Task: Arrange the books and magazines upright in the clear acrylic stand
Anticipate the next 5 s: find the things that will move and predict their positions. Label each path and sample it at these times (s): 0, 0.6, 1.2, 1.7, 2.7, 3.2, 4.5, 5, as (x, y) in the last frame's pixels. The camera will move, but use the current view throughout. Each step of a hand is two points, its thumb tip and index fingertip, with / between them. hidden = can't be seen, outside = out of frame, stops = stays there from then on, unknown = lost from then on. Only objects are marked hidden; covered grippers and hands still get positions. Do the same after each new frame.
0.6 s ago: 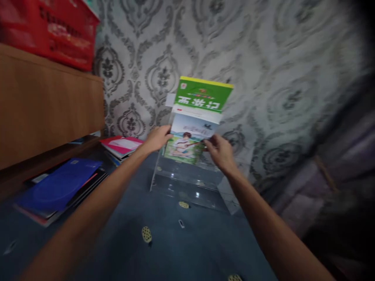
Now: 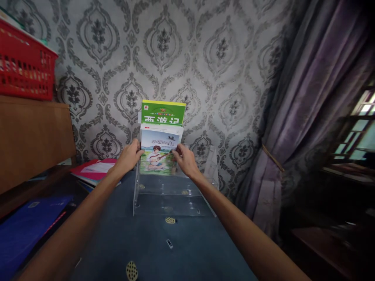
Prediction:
left hand: (142, 151)/(142, 150) (142, 150)/(141, 149) (140, 151)/(142, 150) (140, 152)/(143, 152) (134, 155)/(138, 149) (132, 162)/(138, 150) (140, 154)/(141, 138) (139, 164)/(143, 147)
right hand: (173, 151)/(171, 152) (175, 159)/(175, 149) (175, 158)/(174, 151) (173, 163)/(173, 160) (180, 161)/(182, 153) (174, 162)/(177, 152) (172, 154)/(177, 142) (170, 151)/(178, 137)

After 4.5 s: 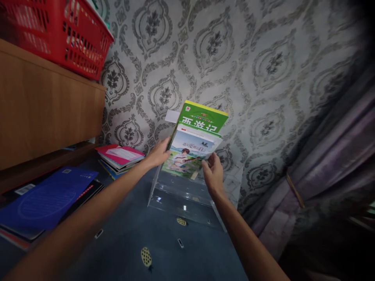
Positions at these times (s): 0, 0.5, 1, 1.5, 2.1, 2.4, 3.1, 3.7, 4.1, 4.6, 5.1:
blue booklet with white lettering: (49, 199) (49, 199) (49, 199) (58, 197) (121, 261) (119, 254) (114, 265) (121, 260) (126, 261) (126, 259) (119, 259)
left hand: (170, 151)/(172, 136) (166, 160)/(171, 145) (127, 194)/(131, 180) (78, 215)/(76, 192) outside outside (141, 227)/(142, 209) (121, 258)/(123, 228) (118, 258)/(122, 230) (110, 253)/(121, 233) outside/(118, 263)
right hand: (202, 160)/(208, 149) (202, 157)/(211, 144) (190, 192)/(193, 177) (155, 237)/(145, 230) outside/(111, 251) (112, 255)/(120, 227) (136, 256)/(140, 228) (136, 263)/(143, 230) outside outside/(105, 276) outside/(141, 246)

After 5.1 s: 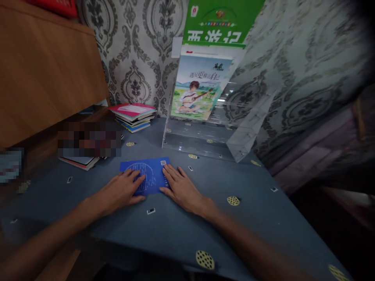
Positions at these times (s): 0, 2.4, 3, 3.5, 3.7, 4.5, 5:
blue booklet with white lettering: (146, 176) (150, 159) (156, 181) (154, 174) (157, 181) stops
left hand: (144, 196)/(145, 178) (132, 156)/(137, 165) (143, 171)/(145, 159) (146, 177)/(149, 165) (147, 176)/(148, 164) (148, 176)/(147, 160) (128, 212)/(144, 197)
right hand: (157, 188)/(160, 170) (171, 153)/(174, 164) (169, 164)/(171, 168) (149, 169)/(153, 153) (156, 166)/(160, 153) stops

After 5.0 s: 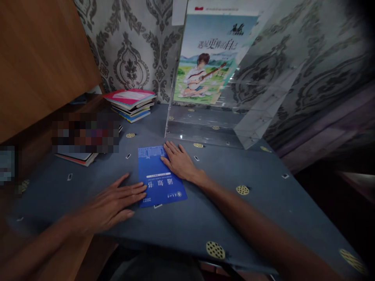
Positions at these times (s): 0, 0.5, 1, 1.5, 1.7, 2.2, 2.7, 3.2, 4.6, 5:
blue booklet with white lettering: (159, 174) (158, 174) (158, 175) (159, 174) (159, 174) (159, 175) (161, 179) (164, 180) stops
left hand: (133, 209)/(150, 193) (156, 161)/(158, 150) (155, 160)/(159, 150) (167, 188)/(175, 174) (168, 207)/(180, 195) (173, 171)/(179, 163) (167, 161)/(156, 154) (150, 156)/(149, 157) (167, 190)/(161, 161) (164, 176)/(161, 154)
right hand: (160, 156)/(163, 145) (160, 158)/(162, 146) (167, 197)/(162, 178) (170, 199)/(174, 168) (170, 200)/(174, 164) (170, 201)/(170, 174) (177, 189)/(170, 178) (148, 180)/(148, 163) (172, 173)/(174, 159) (167, 186)/(166, 184)

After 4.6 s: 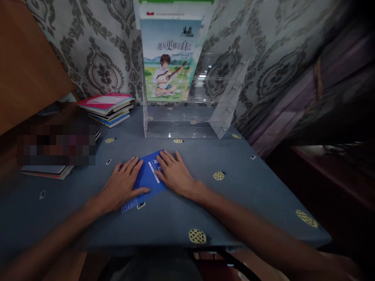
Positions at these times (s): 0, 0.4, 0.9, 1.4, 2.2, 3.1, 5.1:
blue booklet with white lettering: (145, 179) (146, 180) (146, 171) (149, 155) (171, 39) (168, 70) (172, 70)
left hand: (150, 189)/(143, 162) (147, 176)/(142, 155) (135, 144)/(134, 151) (128, 152)/(131, 148) (142, 45)/(138, 60) (143, 67)/(146, 73) (152, 74)/(142, 45)
right hand: (154, 172)/(155, 158) (148, 185)/(149, 184) (165, 152)/(167, 148) (167, 162)/(163, 167) (195, 56)/(189, 59) (189, 72)/(185, 74) (187, 61)/(196, 42)

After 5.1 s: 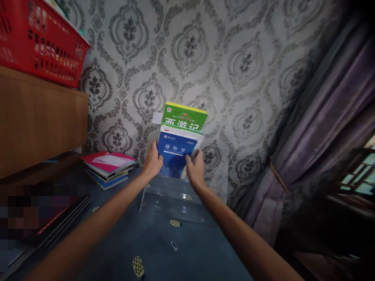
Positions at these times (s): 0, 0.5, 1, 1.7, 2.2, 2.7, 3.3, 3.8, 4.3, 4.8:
left hand: (160, 156)/(157, 137) (160, 153)/(160, 133) (153, 155)/(152, 138) (157, 163)/(156, 145) (156, 165)/(155, 148) (156, 165)/(155, 149) (150, 163)/(151, 149) (141, 166)/(144, 161) (131, 186)/(135, 181) (87, 249)/(98, 245)
right hand: (187, 155)/(193, 145) (187, 151)/(193, 141) (185, 156)/(189, 149) (182, 163)/(186, 155) (184, 167)/(189, 159) (183, 167)/(184, 161) (186, 170)/(191, 164) (173, 196)/(174, 189) (162, 246)/(156, 237) outside

